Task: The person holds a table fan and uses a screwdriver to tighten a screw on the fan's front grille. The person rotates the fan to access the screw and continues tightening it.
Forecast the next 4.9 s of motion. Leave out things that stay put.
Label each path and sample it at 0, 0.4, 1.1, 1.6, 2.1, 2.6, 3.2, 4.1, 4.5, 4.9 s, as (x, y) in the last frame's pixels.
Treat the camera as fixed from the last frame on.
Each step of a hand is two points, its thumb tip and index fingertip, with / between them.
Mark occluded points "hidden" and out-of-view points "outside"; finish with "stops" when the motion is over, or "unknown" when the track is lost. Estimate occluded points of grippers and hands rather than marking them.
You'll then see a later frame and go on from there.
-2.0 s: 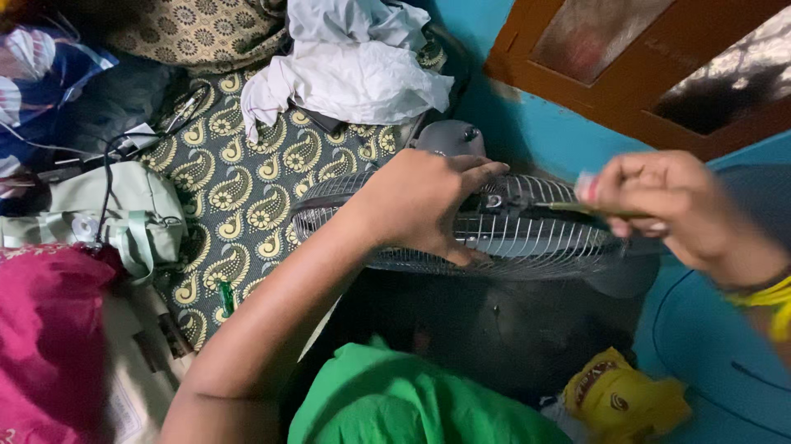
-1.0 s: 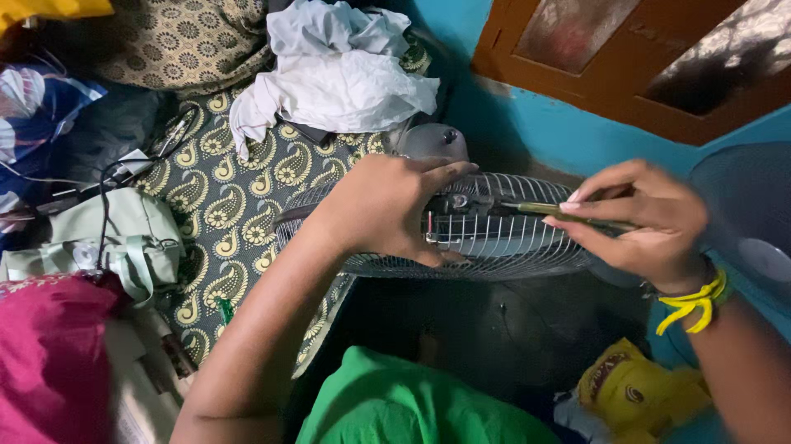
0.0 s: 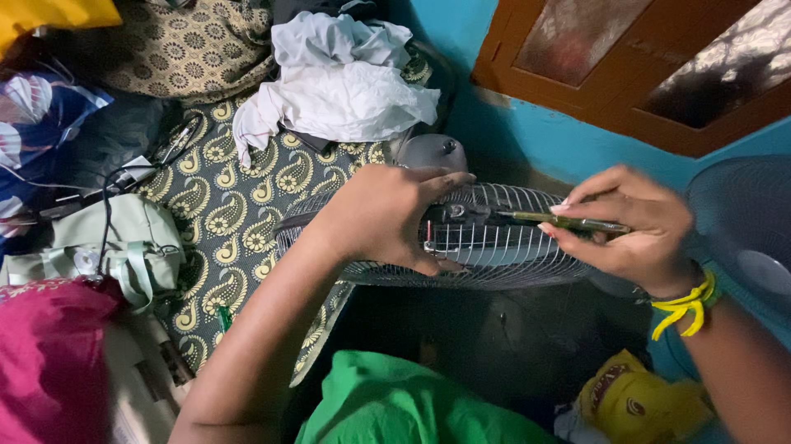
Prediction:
olive-yellow handled screwdriver: (564, 222) (565, 220) (562, 218) (565, 214) (568, 219) (566, 219) (563, 214) (570, 220) (581, 222) (571, 221)
left hand: (436, 271)/(466, 176) (441, 271)/(466, 176) (437, 276)/(464, 174) (441, 269)/(462, 174) (438, 269)/(462, 172) (441, 268)/(463, 173) (442, 269)/(465, 177) (451, 280)/(467, 174) stops
right hand: (550, 233)/(564, 213) (550, 228)/(562, 208) (555, 217)/(550, 205) (549, 231)/(548, 206) (552, 230)/(551, 209) (552, 232)/(548, 212) (560, 211)/(544, 205) (568, 237)/(568, 227) (571, 240)/(586, 211) (564, 229)/(582, 215)

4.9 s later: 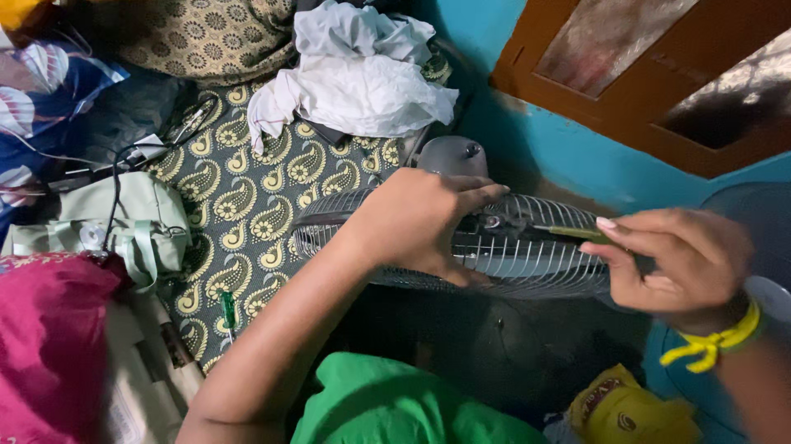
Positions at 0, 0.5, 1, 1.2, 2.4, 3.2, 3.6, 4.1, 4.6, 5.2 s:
olive-yellow handled screwdriver: (599, 237) (595, 236) (594, 234) (596, 227) (589, 234) (583, 240) (601, 232) (586, 238) (589, 233) (582, 237)
right hand: (591, 245)/(612, 232) (593, 252)/(594, 221) (595, 243)/(602, 219) (595, 238)/(600, 219) (595, 225)/(598, 238) (584, 261)/(599, 232) (592, 233)/(591, 211) (585, 249)/(598, 218) (586, 235)/(579, 230) (587, 251)/(599, 239)

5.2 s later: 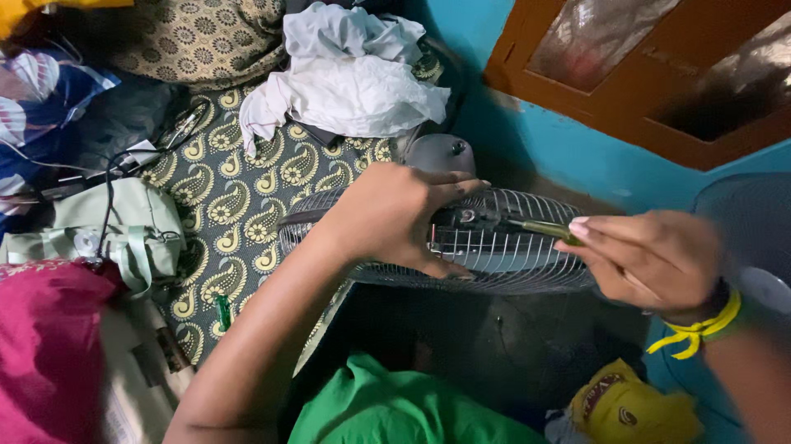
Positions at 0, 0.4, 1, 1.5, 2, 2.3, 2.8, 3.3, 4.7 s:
grey table fan with wire grille: (446, 237) (446, 236) (441, 242) (442, 239) (445, 245) (447, 247) (458, 248) (460, 250) (450, 248)
olive-yellow handled screwdriver: (567, 233) (571, 233) (573, 236) (568, 233) (569, 228) (579, 222) (578, 246) (571, 244) (576, 225)
left hand: (447, 276)/(476, 181) (450, 277)/(476, 184) (446, 281)/(471, 184) (449, 283)/(475, 185) (455, 282)/(477, 184) (454, 280)/(477, 189) (460, 282)/(482, 188) stops
right hand: (573, 248)/(583, 235) (562, 240)/(578, 223) (572, 249)/(578, 205) (564, 245)/(584, 230) (569, 220)/(571, 234) (564, 242)/(572, 186) (568, 254)/(580, 233) (565, 254)/(575, 232) (564, 228)/(560, 212)

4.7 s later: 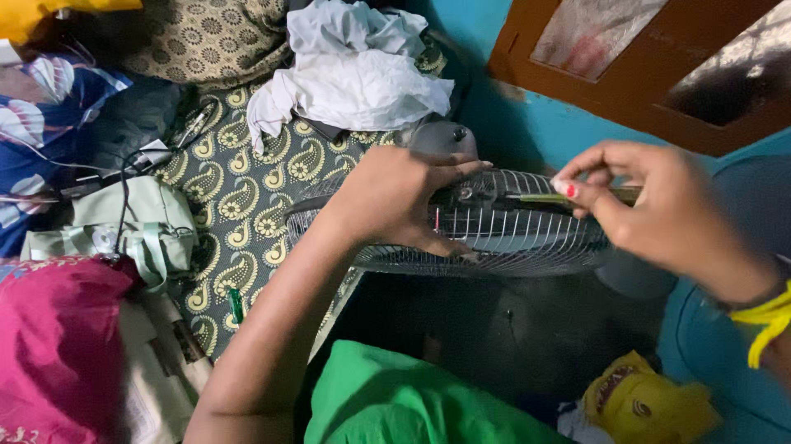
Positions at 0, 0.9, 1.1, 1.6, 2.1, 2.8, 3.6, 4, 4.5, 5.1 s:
olive-yellow handled screwdriver: (576, 197) (575, 201) (566, 205) (591, 201) (614, 220) (572, 213) (568, 213) (564, 210) (568, 214) (575, 208)
right hand: (564, 200)/(559, 185) (569, 207)/(576, 205) (558, 205)/(566, 210) (584, 218)/(586, 192) (603, 231)/(620, 209) (556, 223)/(565, 199) (552, 225)/(560, 201) (553, 224)/(562, 204) (552, 219)/(559, 199) (570, 209)/(561, 187)

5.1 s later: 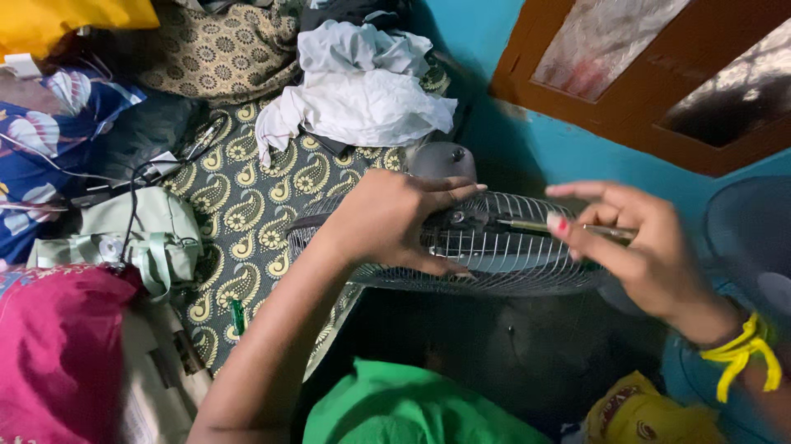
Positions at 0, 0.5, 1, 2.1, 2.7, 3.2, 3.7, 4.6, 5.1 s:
grey table fan with wire grille: (450, 238) (451, 239) (452, 242) (449, 244) (456, 243) (469, 246) (472, 247) (464, 250) (453, 245)
olive-yellow handled screwdriver: (567, 231) (565, 233) (560, 238) (570, 236) (576, 219) (559, 222) (558, 236) stops
left hand: (455, 276)/(477, 186) (454, 274)/(470, 185) (452, 276)/(462, 194) (463, 279)/(477, 190) (452, 298)/(454, 173) (401, 268)/(410, 176) (397, 267)/(406, 175) (389, 274)/(400, 183) (372, 274)/(393, 177)
right hand: (562, 232)/(554, 209) (555, 242)/(552, 222) (550, 249)/(551, 225) (557, 249)/(560, 227) (558, 227)/(567, 209) (536, 230)/(547, 204) (544, 240)/(551, 218) (544, 244)/(544, 214) (546, 248)/(547, 212)

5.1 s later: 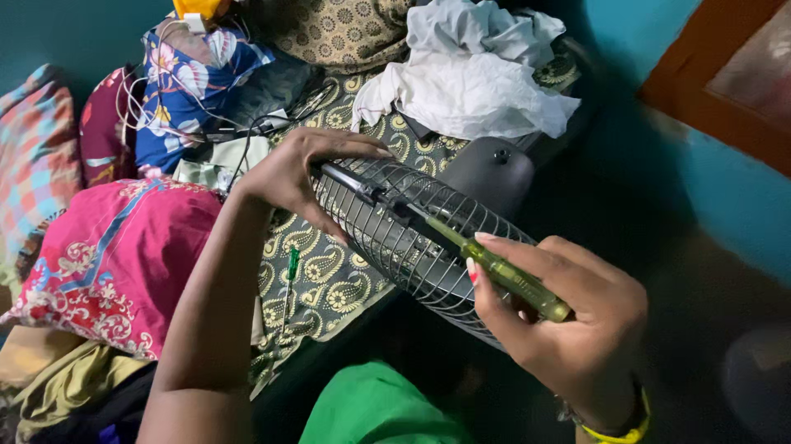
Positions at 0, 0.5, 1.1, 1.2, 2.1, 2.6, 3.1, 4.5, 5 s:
grey table fan with wire grille: (433, 241) (437, 239) (435, 239) (436, 238) (432, 237) (431, 239) (440, 238) (390, 214) (389, 209)
olive-yellow handled screwdriver: (492, 261) (488, 265) (479, 270) (480, 269) (482, 263) (485, 260) (483, 226) (548, 250) (562, 259)
left hand: (343, 244)/(381, 154) (346, 245)/(384, 154) (346, 246)/(385, 154) (347, 245)/(386, 154) (346, 245)/(386, 154) (349, 242)/(385, 155) (358, 243)/(394, 151) (365, 248)/(391, 158) (363, 249)/(388, 155)
right hand: (480, 269)/(489, 228) (472, 274)/(479, 234) (469, 280)/(466, 259) (472, 279)/(467, 255) (469, 270)/(480, 232) (472, 269)/(480, 230) (484, 249)/(495, 215) (533, 268)/(549, 229) (551, 272)/(561, 249)

